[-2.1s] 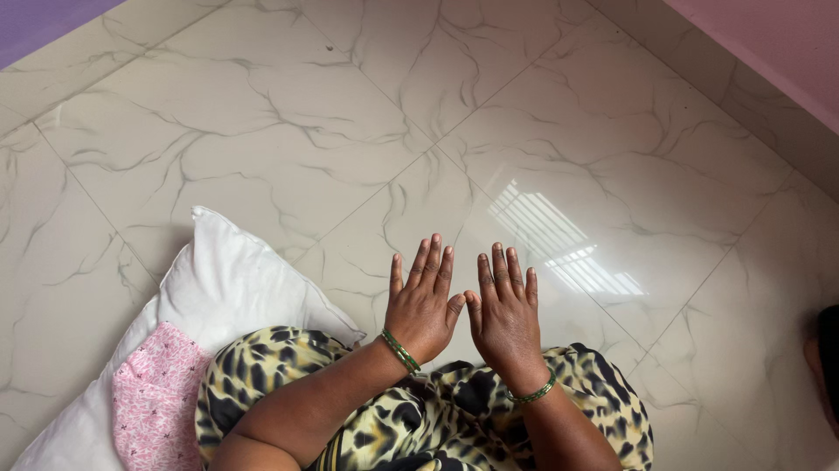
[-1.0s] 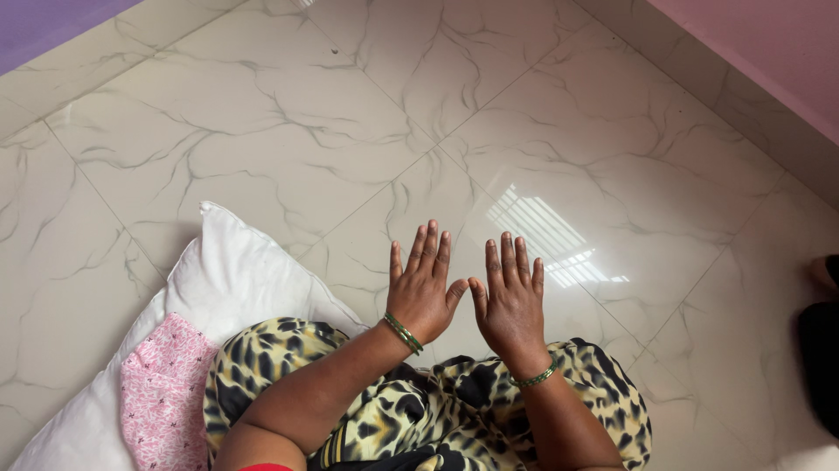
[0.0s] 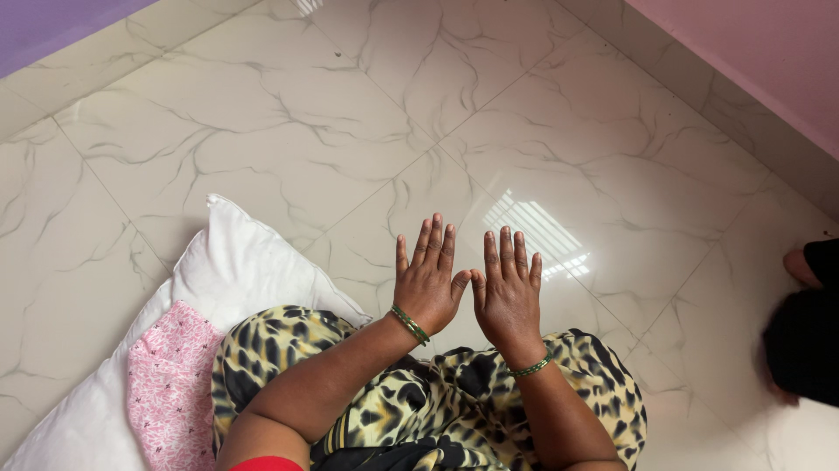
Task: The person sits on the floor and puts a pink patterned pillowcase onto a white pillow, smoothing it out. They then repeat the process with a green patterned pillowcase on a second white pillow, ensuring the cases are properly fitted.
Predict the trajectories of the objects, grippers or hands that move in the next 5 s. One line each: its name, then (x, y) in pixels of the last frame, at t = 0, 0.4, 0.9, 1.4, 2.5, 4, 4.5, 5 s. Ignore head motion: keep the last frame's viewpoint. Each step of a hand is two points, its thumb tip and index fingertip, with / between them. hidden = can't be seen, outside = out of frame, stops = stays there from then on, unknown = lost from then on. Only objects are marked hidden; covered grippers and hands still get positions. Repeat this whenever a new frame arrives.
white pillow: (184, 343) (184, 343) (194, 346) (247, 250) (431, 305) (462, 360) (451, 378) (451, 378)
pink patterned pillowcase: (170, 386) (170, 386) (194, 335) (233, 271) (288, 235) (282, 239) (472, 237) (502, 246)
left hand: (470, 272)/(448, 226) (303, 220)/(271, 189) (213, 353)/(148, 337) (312, 240)/(291, 203) (297, 211)/(269, 199) (288, 209)/(268, 210) (388, 185)/(422, 166) (385, 210)/(454, 196)
right hand: (472, 272)/(490, 234) (426, 334)/(428, 299) (417, 356)/(416, 325) (433, 313)/(446, 292) (466, 434)/(480, 434) outside/(486, 456) (437, 259)/(457, 234) (509, 244)/(512, 232)

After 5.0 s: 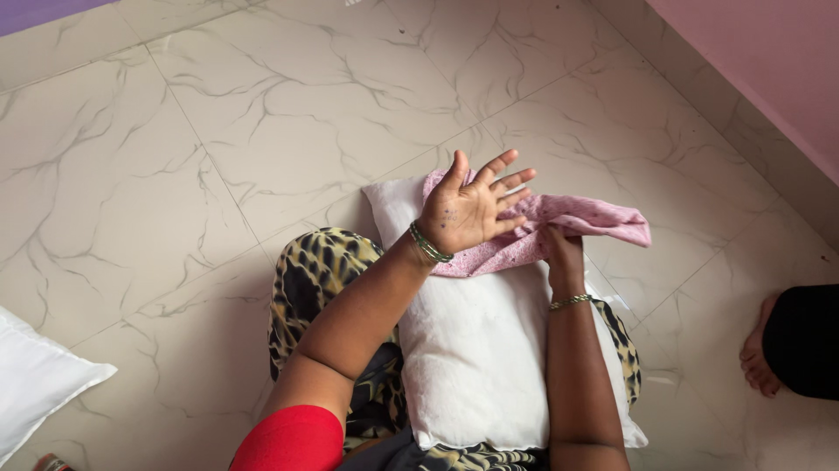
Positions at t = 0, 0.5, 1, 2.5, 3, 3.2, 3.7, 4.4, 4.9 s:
pink patterned pillowcase: (537, 222) (542, 182) (495, 211) (456, 239) (497, 261) (499, 260) (526, 225) (503, 217) (521, 205)
left hand: (457, 153)/(515, 154) (475, 277)/(462, 230) (468, 248)/(464, 198) (439, 294)/(436, 273) (478, 222)/(477, 187) (457, 220)/(462, 211) (375, 195)/(370, 210) (456, 236)/(458, 235) (450, 167)/(448, 172)
right hand: (544, 221)/(547, 213) (561, 177)/(589, 150) (514, 241)/(516, 220) (505, 247)/(509, 244) (554, 265)/(553, 264) (549, 272)/(546, 267) (607, 242)/(622, 236) (510, 269)/(515, 241) (612, 237)/(618, 230)

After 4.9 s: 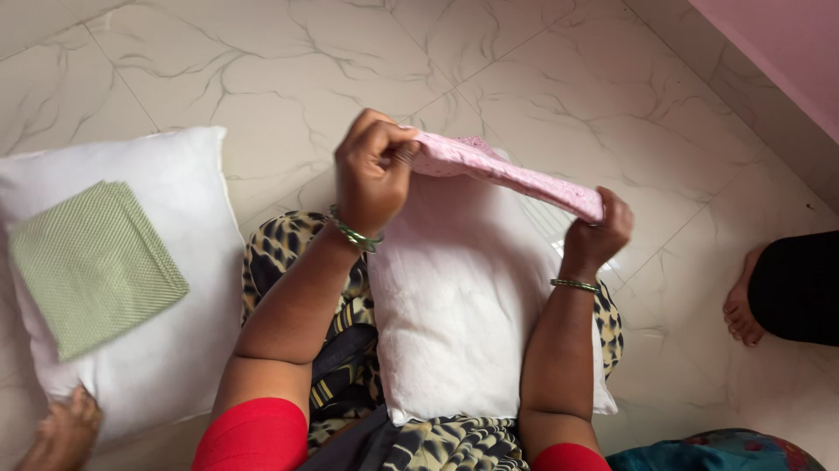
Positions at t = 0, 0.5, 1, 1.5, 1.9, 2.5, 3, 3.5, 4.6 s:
white pillow: (469, 288) (469, 288) (469, 288) (469, 288) (469, 288) (469, 288) (469, 288) (502, 291) (565, 324)
pink patterned pillowcase: (496, 170) (467, 214) (475, 205) (483, 162) (465, 211) (470, 205) (485, 191) (374, 143) (423, 166)
left hand: (415, 133)/(413, 138) (475, 169)/(471, 167) (472, 191)/(471, 185) (363, 262)/(366, 258) (454, 342)/(455, 326) (455, 249)/(460, 222) (434, 155)/(439, 147) (248, 70)/(257, 77) (422, 154)/(418, 151)
right hand: (591, 198)/(596, 191) (492, 236)/(492, 199) (524, 214)/(517, 230) (677, 161)/(693, 158) (483, 313)/(469, 270) (483, 262)/(480, 256) (551, 233)/(567, 210) (573, 256)/(583, 269) (664, 348)/(662, 345)

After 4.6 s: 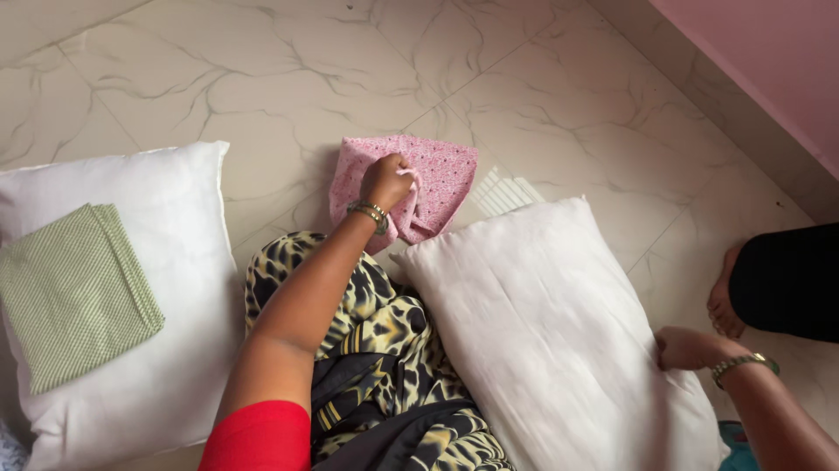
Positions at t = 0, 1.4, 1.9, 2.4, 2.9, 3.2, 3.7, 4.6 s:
white pillow: (557, 340) (511, 359) (513, 357) (518, 361) (518, 355) (507, 360) (514, 362) (526, 364)
pink patterned pillowcase: (413, 183) (415, 182) (443, 185) (431, 179) (451, 188) (438, 188) (455, 190) (471, 208)
left hand: (412, 172)/(408, 168) (501, 190)/(500, 187) (421, 218)/(415, 199) (463, 203)/(476, 183) (471, 167)/(463, 163) (512, 195)/(511, 192) (510, 219)/(509, 213) (359, 240)/(366, 228)
right hand: (657, 361)/(655, 358) (477, 213)/(473, 211) (503, 200)/(496, 190) (502, 202)/(494, 194) (530, 212)/(519, 207) (495, 226)/(494, 199) (516, 211)/(526, 188) (582, 230)/(580, 237)

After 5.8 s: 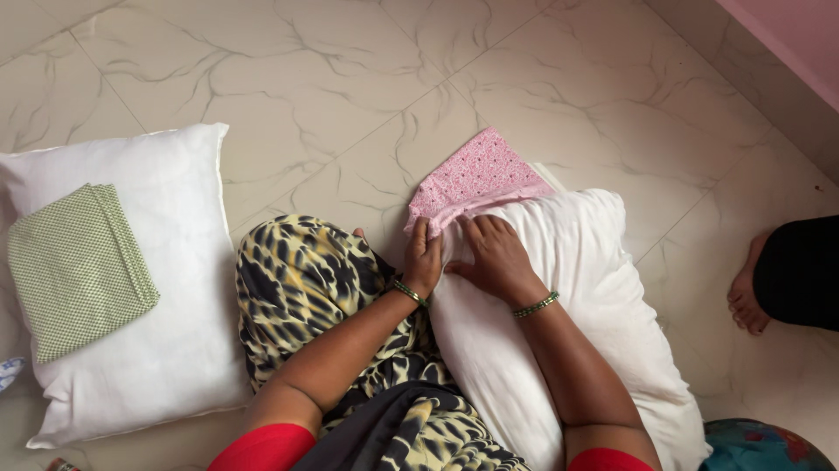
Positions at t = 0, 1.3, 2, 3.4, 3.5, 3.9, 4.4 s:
white pillow: (557, 340) (528, 345) (533, 351) (530, 366) (537, 366) (545, 358) (548, 340)
pink patterned pillowcase: (475, 183) (438, 204) (447, 193) (460, 218) (471, 219) (493, 218) (519, 209)
left hand: (439, 231)/(438, 231) (391, 294)/(373, 305) (417, 232)/(420, 225) (536, 261)/(537, 252) (534, 267)/(544, 257) (559, 277)/(555, 267) (450, 234)/(463, 224)
right hand: (451, 269)/(463, 219) (505, 226)/(518, 224) (500, 229)/(507, 225) (526, 230)/(533, 239) (535, 250)/(545, 245) (590, 248)/(594, 242) (611, 242)/(618, 242)

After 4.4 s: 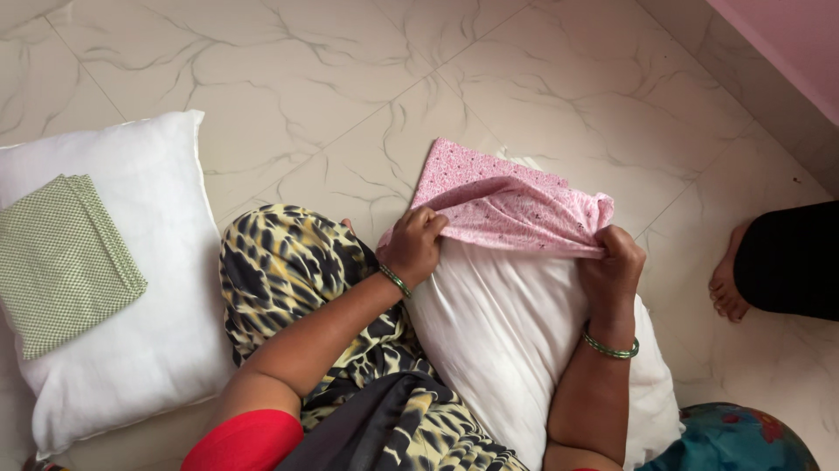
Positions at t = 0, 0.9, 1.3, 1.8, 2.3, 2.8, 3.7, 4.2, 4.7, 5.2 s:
white pillow: (531, 340) (530, 338) (525, 338) (526, 331) (574, 286) (510, 308) (504, 314) (521, 307) (534, 313) (559, 248)
pink patterned pillowcase: (501, 209) (498, 213) (496, 216) (489, 222) (546, 168) (439, 156) (427, 240) (482, 204) (500, 236) (554, 142)
left hand: (433, 233)/(445, 223) (388, 260)/(388, 248) (399, 278)/(402, 268) (396, 306)/(409, 290) (468, 296)/(481, 291) (424, 214)/(402, 174) (508, 357)/(505, 353) (433, 268)/(445, 246) (437, 324)/(447, 312) (514, 174)/(509, 170)
right hand: (592, 242)/(597, 243) (629, 218)/(638, 235) (617, 240)/(603, 237) (613, 291)/(605, 275) (706, 223)/(705, 220) (475, 225)/(501, 194) (426, 266)/(418, 248) (564, 267)/(560, 238) (635, 268)/(636, 272) (683, 215)/(659, 208)

